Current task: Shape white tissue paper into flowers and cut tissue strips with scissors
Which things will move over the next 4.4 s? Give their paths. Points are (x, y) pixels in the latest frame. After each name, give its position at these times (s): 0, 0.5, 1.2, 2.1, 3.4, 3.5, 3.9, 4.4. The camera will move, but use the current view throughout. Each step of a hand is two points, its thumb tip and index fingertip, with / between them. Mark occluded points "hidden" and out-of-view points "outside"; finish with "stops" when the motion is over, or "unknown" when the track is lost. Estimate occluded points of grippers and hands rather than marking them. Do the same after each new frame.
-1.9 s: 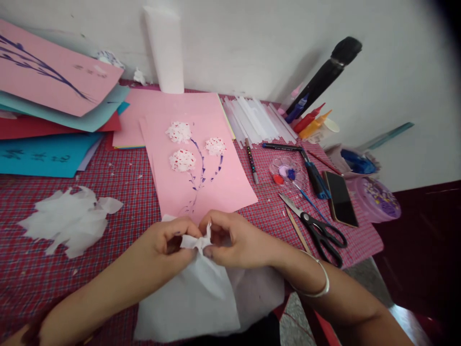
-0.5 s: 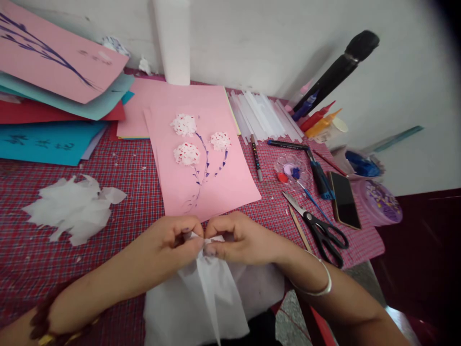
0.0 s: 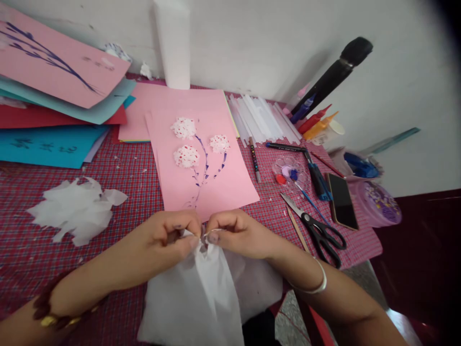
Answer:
white tissue paper sheet: (200, 293) (201, 273) (203, 257) (204, 254) (209, 254) (209, 254) (210, 253) (210, 250)
left hand: (196, 239)/(192, 252) (192, 239)/(174, 245) (190, 242)/(213, 223) (186, 241)/(202, 235) (187, 237)/(202, 242) (189, 238)/(203, 243) (189, 241)/(201, 247) (187, 244)/(206, 248)
right hand: (205, 240)/(210, 244) (211, 224)/(211, 225) (210, 226)/(204, 222) (212, 232)/(204, 220) (209, 232)/(200, 206) (209, 232)/(200, 206) (208, 234)/(199, 209) (208, 230)/(199, 209)

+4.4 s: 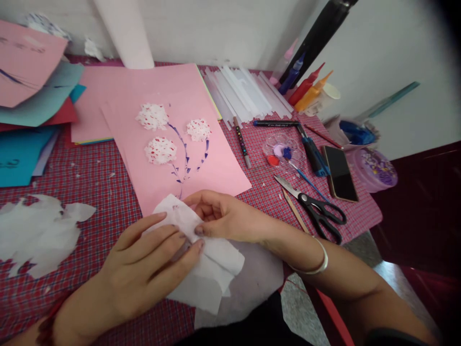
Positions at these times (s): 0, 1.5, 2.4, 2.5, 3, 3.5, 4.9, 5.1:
white tissue paper sheet: (198, 255) (183, 244) (189, 231) (191, 224) (183, 208) (190, 211) (190, 191) (194, 188)
left hand: (172, 252)/(193, 253) (150, 264)/(177, 254) (167, 237)/(174, 198) (159, 230)/(159, 190) (157, 218)/(160, 176) (183, 217)/(168, 187) (205, 215)/(200, 221) (208, 213)/(205, 214)
right hand: (192, 234)/(181, 211) (205, 219)/(184, 183) (206, 215)/(192, 177) (203, 208)/(202, 164) (209, 211)/(190, 190) (203, 211)/(193, 204) (213, 213)/(219, 217) (213, 213)/(217, 214)

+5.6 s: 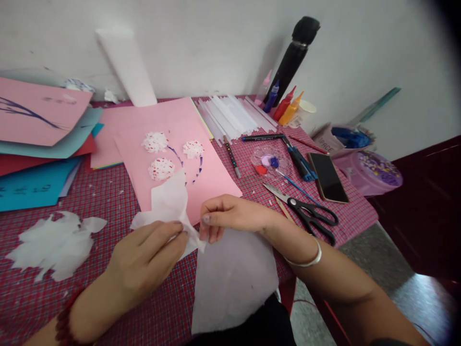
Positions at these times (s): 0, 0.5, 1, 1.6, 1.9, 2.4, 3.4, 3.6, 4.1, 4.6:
white tissue paper sheet: (171, 211) (171, 211) (168, 212) (166, 216) (165, 215) (164, 216) (163, 222) (163, 224) (164, 219) (166, 219)
left hand: (175, 242)/(186, 239) (181, 242)/(189, 240) (184, 240)/(195, 239) (183, 240)/(181, 254) (181, 242)/(177, 257) (183, 245)/(181, 261) (181, 240)/(171, 258) (179, 241)/(169, 265) (174, 234)/(165, 254) (175, 238)/(172, 256)
right hand: (200, 224)/(204, 231) (195, 241)/(198, 234) (199, 235)/(196, 231) (198, 239)/(193, 240) (198, 240)/(193, 241) (193, 239)/(199, 241) (189, 240)/(189, 235) (194, 232)/(193, 235) (191, 237)/(190, 228) (192, 234)/(190, 229)

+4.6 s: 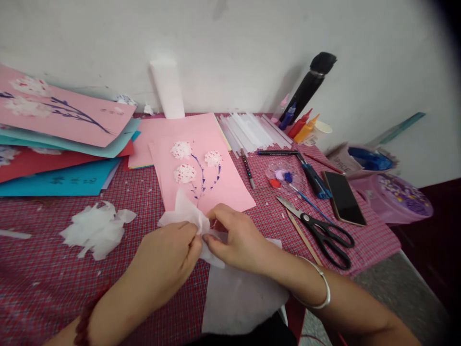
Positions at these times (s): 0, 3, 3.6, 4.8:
white tissue paper sheet: (189, 218) (196, 240) (198, 219) (206, 220)
left hand: (194, 236)/(190, 253) (207, 277)/(195, 292) (204, 233)/(205, 231) (195, 227)/(194, 238)
right hand: (210, 234)/(209, 230) (214, 224)/(202, 227) (217, 221)/(209, 230) (219, 203)/(217, 206)

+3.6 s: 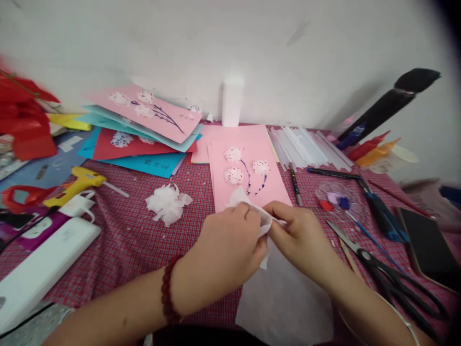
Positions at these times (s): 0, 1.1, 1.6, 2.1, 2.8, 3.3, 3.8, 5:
white tissue paper sheet: (252, 216) (255, 220) (259, 222) (230, 223) (245, 230) (249, 237) (233, 232) (234, 232)
left hand: (258, 230)/(258, 229) (246, 223)/(243, 233) (251, 215)/(240, 231) unknown
right hand: (271, 223)/(260, 229) (268, 209)/(265, 211) (268, 205)/(268, 206) (250, 235)/(252, 234) (256, 227)/(250, 231) (257, 215)/(255, 227) (254, 213)/(257, 224) (251, 231)/(250, 225)

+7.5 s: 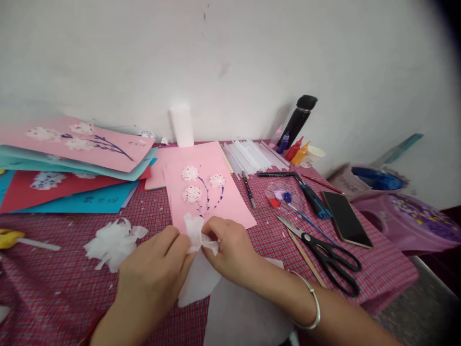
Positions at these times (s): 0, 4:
white tissue paper sheet: (197, 258) (203, 289)
left hand: (189, 245)/(183, 260) (172, 241)/(180, 228)
right hand: (206, 242)/(204, 239) (236, 275)/(229, 268)

